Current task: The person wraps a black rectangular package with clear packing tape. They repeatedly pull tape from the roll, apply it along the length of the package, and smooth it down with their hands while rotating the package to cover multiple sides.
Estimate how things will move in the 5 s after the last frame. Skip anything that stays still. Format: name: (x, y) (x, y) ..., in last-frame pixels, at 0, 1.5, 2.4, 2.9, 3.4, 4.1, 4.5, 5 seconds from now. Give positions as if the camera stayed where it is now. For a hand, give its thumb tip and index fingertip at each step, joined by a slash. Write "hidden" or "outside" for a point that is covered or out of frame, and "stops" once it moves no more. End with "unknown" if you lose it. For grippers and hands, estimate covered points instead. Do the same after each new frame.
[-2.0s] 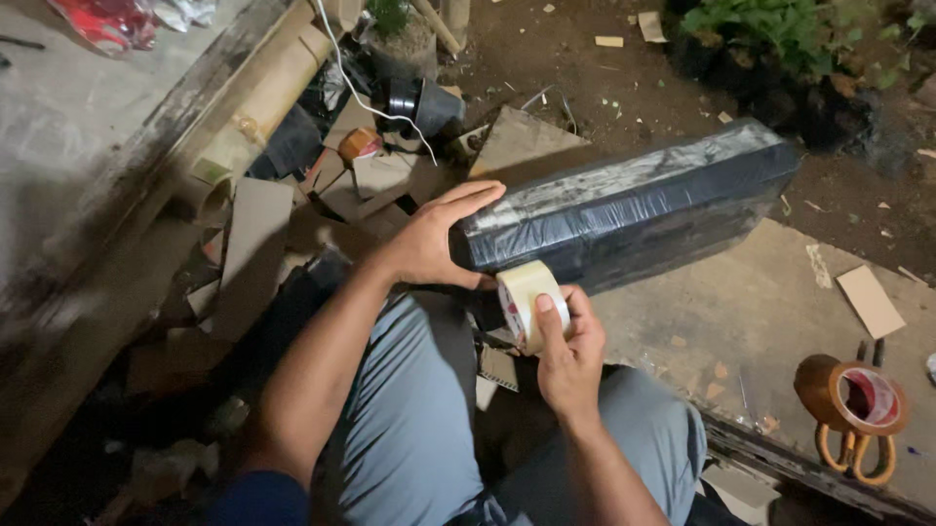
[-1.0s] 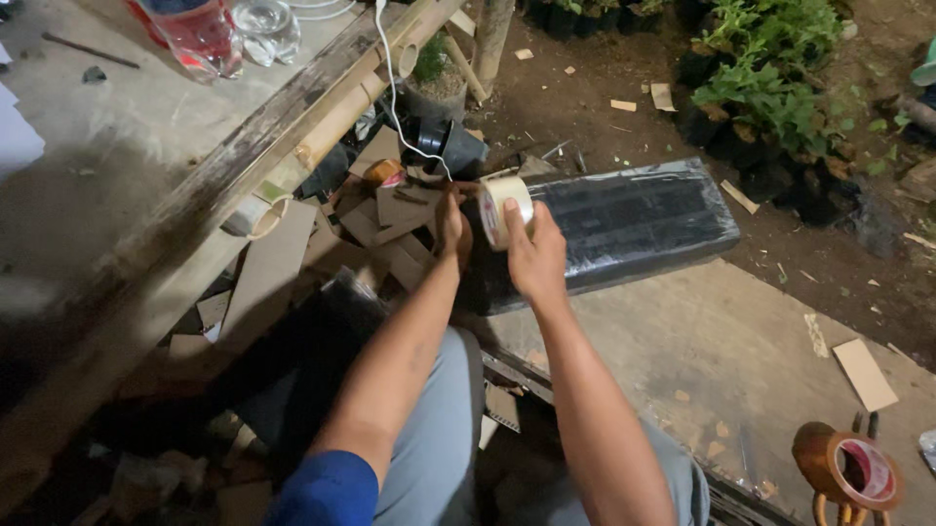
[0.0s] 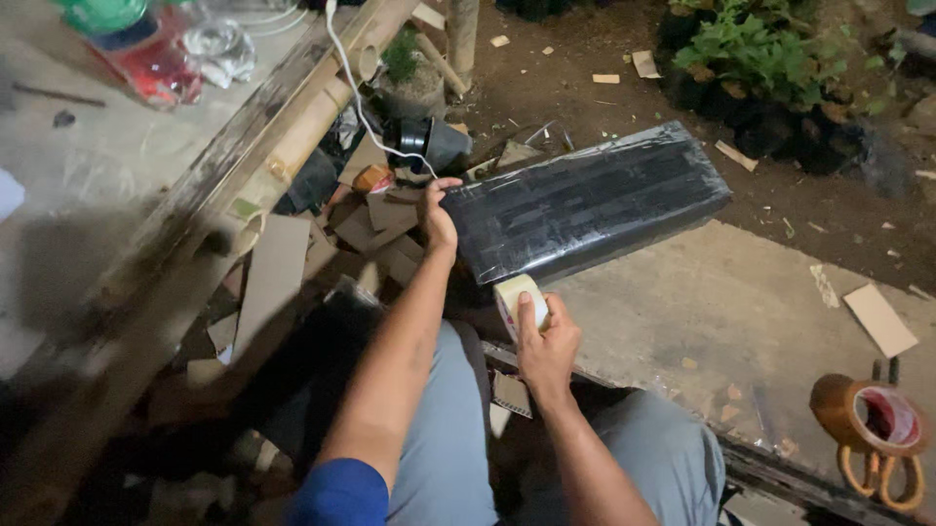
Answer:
black wrapped rectangular package: (585, 205) (629, 245) (697, 259) (698, 259) (702, 262) (638, 240) (640, 245) (651, 253)
clear packing tape roll: (521, 305) (591, 358) (602, 275) (627, 353) (610, 387) (590, 326) (559, 250) (548, 238)
left hand: (439, 193)/(457, 184) (551, 332)/(585, 300) (559, 317)/(572, 239) (583, 358)/(565, 234) (576, 358)/(590, 249) (535, 320)/(590, 280) (530, 301)/(547, 215) (521, 299)/(529, 225)
right hand: (526, 294)/(525, 306) (773, 189)/(783, 201) (630, 291)/(609, 294) (650, 350)/(632, 360) (624, 385)/(616, 401) (801, 215)/(802, 214) (765, 177)/(790, 186) (601, 221)/(590, 225)

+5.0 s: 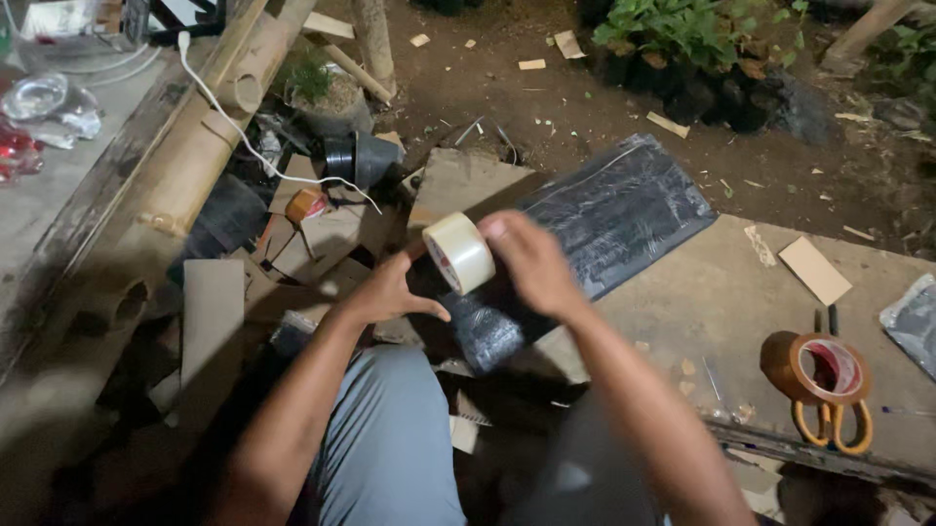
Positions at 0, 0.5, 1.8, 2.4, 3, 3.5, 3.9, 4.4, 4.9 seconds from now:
black wrapped rectangular package: (573, 248) (556, 253) (565, 235) (569, 277) (551, 261) stops
clear packing tape roll: (459, 253) (494, 321) (517, 390) (529, 420) (533, 411) (535, 407) (542, 409) (537, 411) (523, 457)
small thin cutter blade: (712, 380) (712, 380) (712, 380) (712, 380) (704, 393) (694, 364) (569, 359) (617, 344) (636, 357)
left hand: (446, 318)/(444, 237) (443, 317)/(451, 232) (540, 288)/(477, 232) (534, 338)/(493, 277) (531, 412)/(517, 373) (544, 416)/(512, 373) (550, 416)/(507, 378) (546, 417)/(522, 380) (536, 452)/(526, 411)
right hand: (510, 228)/(503, 231) (513, 328)/(515, 337) (533, 374)/(536, 381) (525, 450)/(546, 387) (684, 388)/(688, 373) (704, 382)/(715, 376) (602, 368)/(584, 356) (623, 351)/(609, 339) (533, 369)/(507, 365)

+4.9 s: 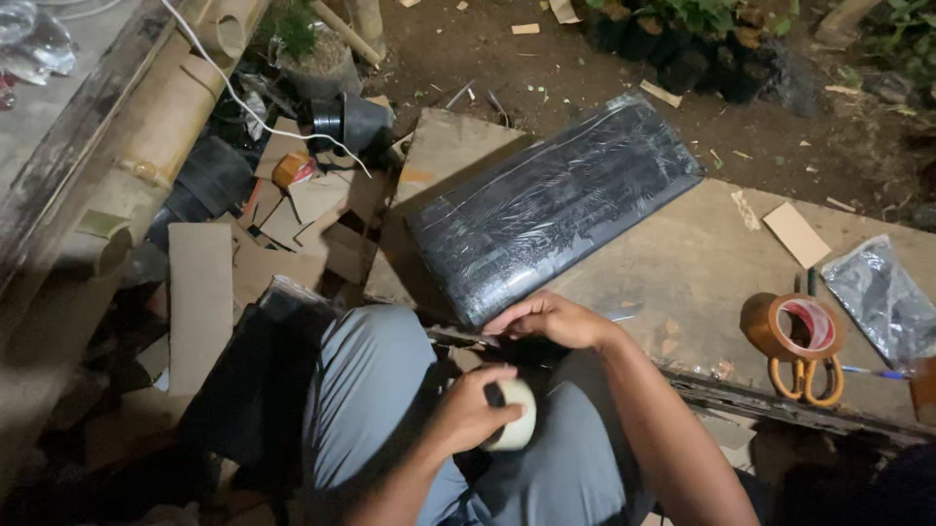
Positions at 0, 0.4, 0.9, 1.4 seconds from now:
black wrapped rectangular package: (553, 207) (553, 207) (533, 236) (521, 286)
clear packing tape roll: (507, 413) (384, 324) (359, 229) (352, 230)
left hand: (520, 409)/(511, 371) (344, 315)/(383, 280) (310, 225)/(338, 203) (305, 238)/(311, 206)
right hand: (518, 330)/(492, 327) (671, 192)/(685, 190) (675, 161)/(719, 145) (662, 161)/(692, 147)

